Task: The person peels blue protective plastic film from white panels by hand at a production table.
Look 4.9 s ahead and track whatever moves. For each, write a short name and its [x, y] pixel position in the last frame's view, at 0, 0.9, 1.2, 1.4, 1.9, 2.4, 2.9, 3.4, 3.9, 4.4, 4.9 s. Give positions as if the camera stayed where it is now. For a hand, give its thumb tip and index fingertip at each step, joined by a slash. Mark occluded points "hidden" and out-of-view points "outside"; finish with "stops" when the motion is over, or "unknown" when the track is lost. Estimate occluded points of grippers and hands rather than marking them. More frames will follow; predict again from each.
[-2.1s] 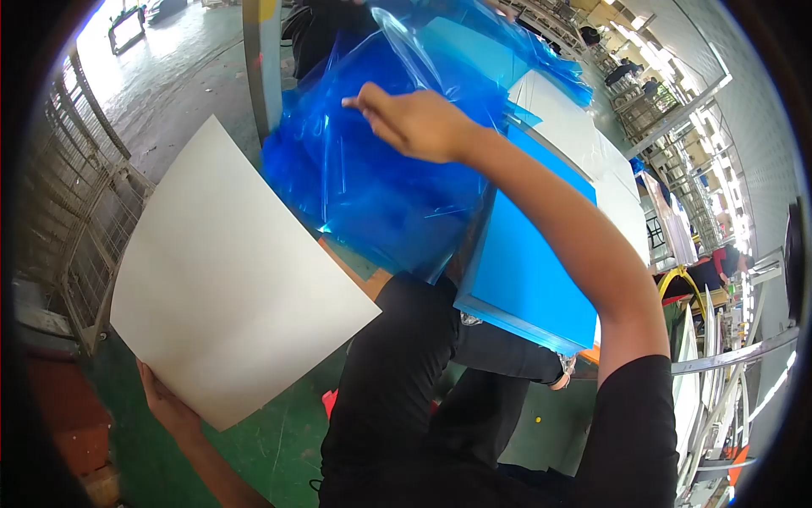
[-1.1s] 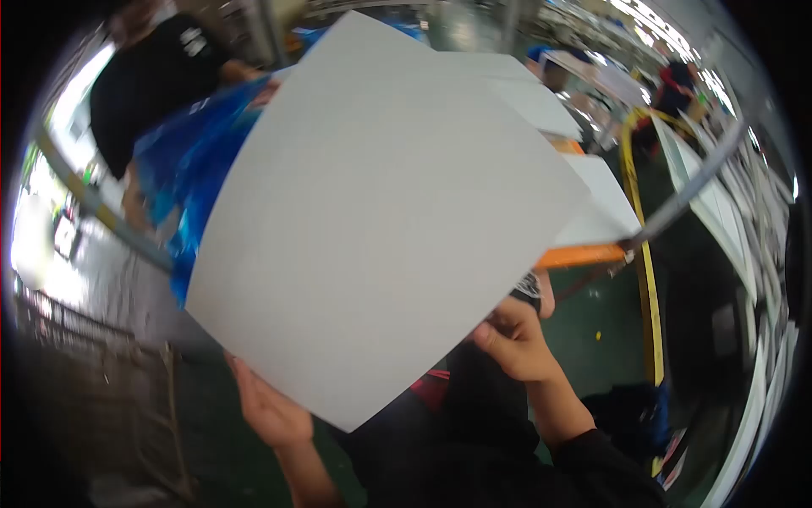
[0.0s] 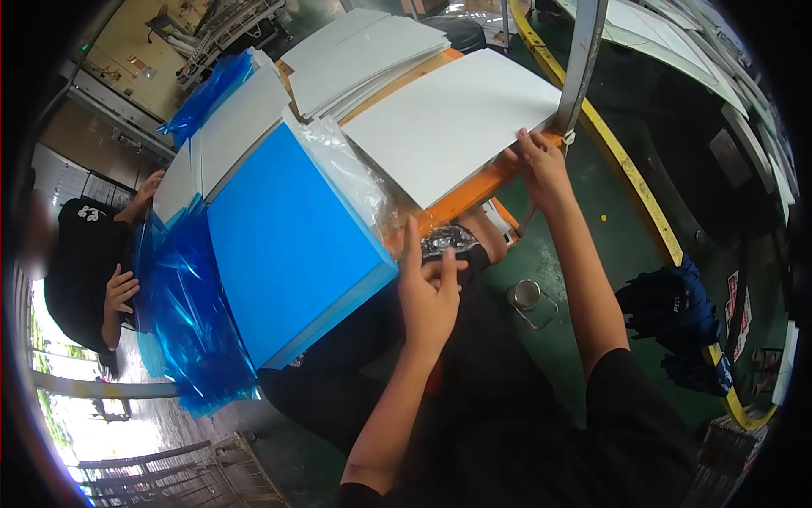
white panel: [292, 241] [292, 241] [292, 241] [292, 241] [292, 241] [292, 241] [292, 241] [292, 241] [278, 240] [271, 238] [272, 281]
blue plastic film: [292, 241] [292, 241] [292, 241] [292, 241] [292, 241] [292, 241] [292, 241] [292, 241] [275, 242] [265, 243] [226, 247]
left hand: [451, 256]/[415, 222] [465, 220]/[417, 190] [514, 355]/[509, 345] [485, 438]/[461, 432] [432, 444]/[418, 443] [420, 430]/[406, 433] [321, 359]/[332, 353] [304, 336]/[321, 322] [299, 337]/[317, 320] [281, 347]/[300, 316] [255, 351]/[253, 318]
right hand: [520, 128]/[510, 132] [512, 137]/[520, 150] [492, 202]/[497, 220] [423, 392]/[388, 392] [383, 425]/[344, 417] [376, 425]/[342, 428] [310, 341]/[290, 332] [301, 327]/[295, 323] [293, 329]/[290, 324] [284, 304]/[271, 301] [231, 265]/[226, 262]

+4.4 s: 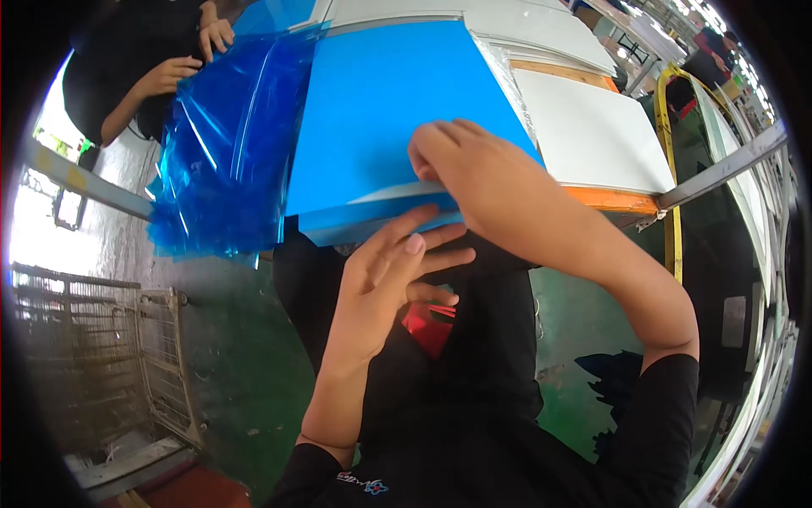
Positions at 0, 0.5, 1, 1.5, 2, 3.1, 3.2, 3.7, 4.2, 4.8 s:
white panel: [400, 108] [383, 149] [386, 159] [226, 330] [207, 340] [284, 170] [321, 149] [492, 219] [581, 103] [591, 134]
blue plastic film: [400, 108] [376, 77] [560, 92] outside [193, 11] hidden hidden [215, 166] stops
left hand: [413, 227]/[433, 205] [403, 212]/[412, 171] [214, 316]/[189, 272] [198, 425]/[186, 403] [196, 434]/[189, 416] [178, 360]/[173, 321] [187, 342]/[184, 303] [368, 308]/[347, 243] [517, 347]/[526, 298] [566, 242]/[543, 194]
right hand: [444, 180]/[436, 168] [470, 95]/[455, 87] [674, 39]/[654, 42] unknown

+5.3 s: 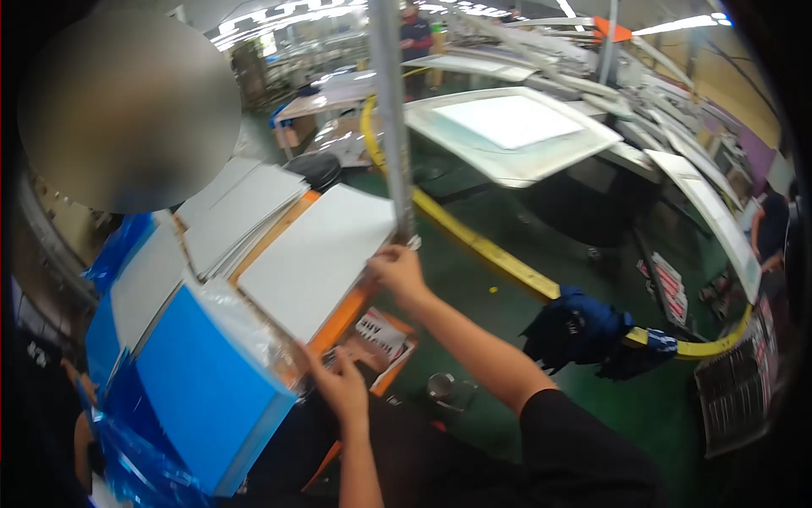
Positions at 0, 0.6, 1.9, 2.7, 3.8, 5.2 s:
left hand: [336, 352]/[294, 341] [388, 399]/[365, 373] [133, 501]/[118, 481] [118, 437]/[111, 431] [255, 467]/[270, 460] [257, 464]/[261, 449]
right hand: [368, 261]/[373, 255] [369, 374]/[374, 369] [363, 384]/[364, 385] [362, 383]/[362, 385] [237, 444]/[226, 443] [242, 446]/[228, 446]

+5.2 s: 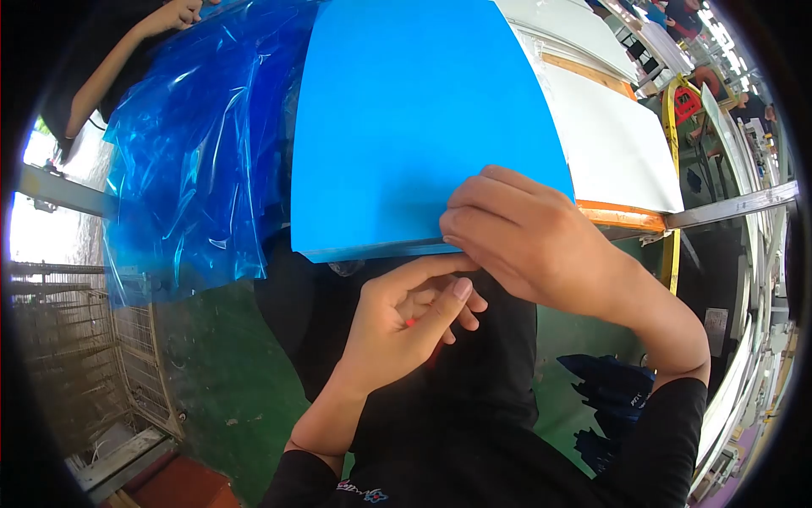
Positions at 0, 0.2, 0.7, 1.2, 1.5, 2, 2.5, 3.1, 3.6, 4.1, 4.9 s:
white panel: [421, 121] [423, 119] [418, 99] [425, 140] [422, 171] [427, 198] [423, 206] [269, 254] [251, 326] [255, 349] [222, 268]
blue plastic film: [421, 121] [423, 119] [418, 100] [412, 95] [415, 120] [420, 137] [555, 96] outside hidden [206, 129] [206, 129]
left hand: [466, 286]/[474, 263] [467, 284]/[473, 258] [479, 257]/[480, 208] [477, 265]/[481, 230] [442, 306]/[453, 274] [444, 334]/[460, 316] [303, 378]/[309, 315] [173, 415]/[165, 380] [169, 428]/[161, 397] [174, 436]/[166, 406] [159, 437]/[149, 401]
right hand: [473, 246]/[462, 229] [475, 244]/[460, 229] [511, 206]/[494, 190] [517, 99]/[521, 94] [488, 103]/[485, 107] [440, 158]/[491, 155] [656, 16]/[633, 7] unknown

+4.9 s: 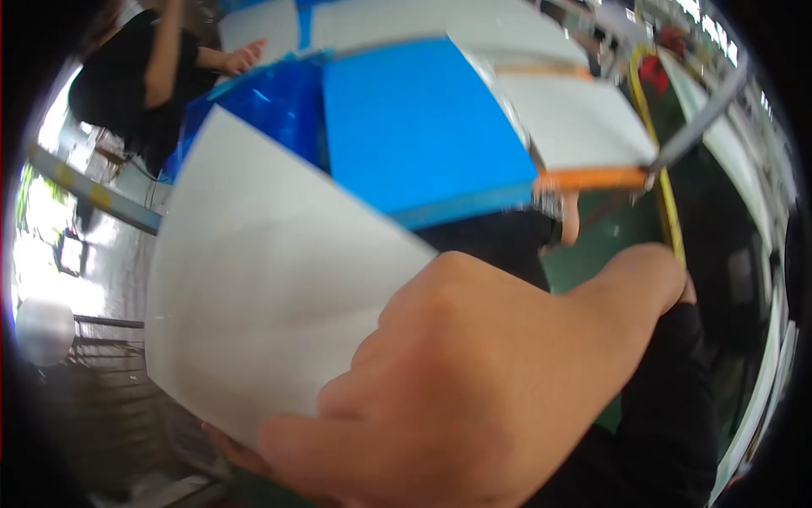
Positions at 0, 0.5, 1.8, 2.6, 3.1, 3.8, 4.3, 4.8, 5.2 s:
white panel: [273, 273] [409, 105] [577, 127] [573, 120] stops
panel covered in blue film: [419, 127] [419, 127] [419, 127] [419, 127] [419, 127] [419, 127] [419, 127] [413, 151] [414, 150]
left hand: [206, 424]/[200, 392] [314, 183]/[306, 150] [562, 177]/[545, 155] [574, 276]/[575, 243] [464, 322]/[465, 298] [447, 290]/[448, 272] [448, 220]/[458, 213] [447, 215]/[457, 210] [441, 211]/[452, 208]
right hand: [358, 391]/[360, 364] [690, 243]/[663, 260] [629, 159]/[618, 159] [753, 287]/[664, 308] unknown

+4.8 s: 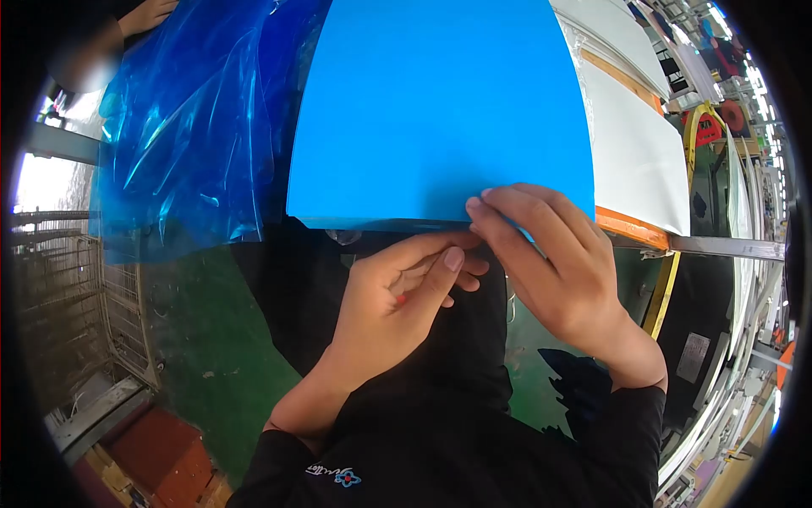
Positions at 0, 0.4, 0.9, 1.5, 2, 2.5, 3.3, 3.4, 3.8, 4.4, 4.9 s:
panel covered in blue film: [438, 108] [439, 107] [437, 108] [437, 105] [435, 97] [429, 107] [447, 99] [450, 93] [456, 79] [447, 62] [438, 53]
left hand: [459, 255]/[474, 240] [453, 247]/[469, 235] [452, 230]/[467, 234] [451, 230]/[465, 236] [447, 227]/[461, 235] [448, 238]/[464, 233] [412, 259]/[422, 243] [443, 242]/[461, 228] [536, 237]/[563, 228] [583, 242]/[605, 219] [581, 249]/[597, 221]
right hand: [495, 241]/[492, 207] [493, 241]/[491, 215] [503, 235]/[492, 216] [498, 240]/[483, 212] [488, 230]/[470, 203] [473, 212]/[464, 202] [589, 224]/[605, 214] [597, 235]/[614, 228] [581, 254]/[598, 254] [578, 249]/[599, 243] [579, 242]/[594, 236]

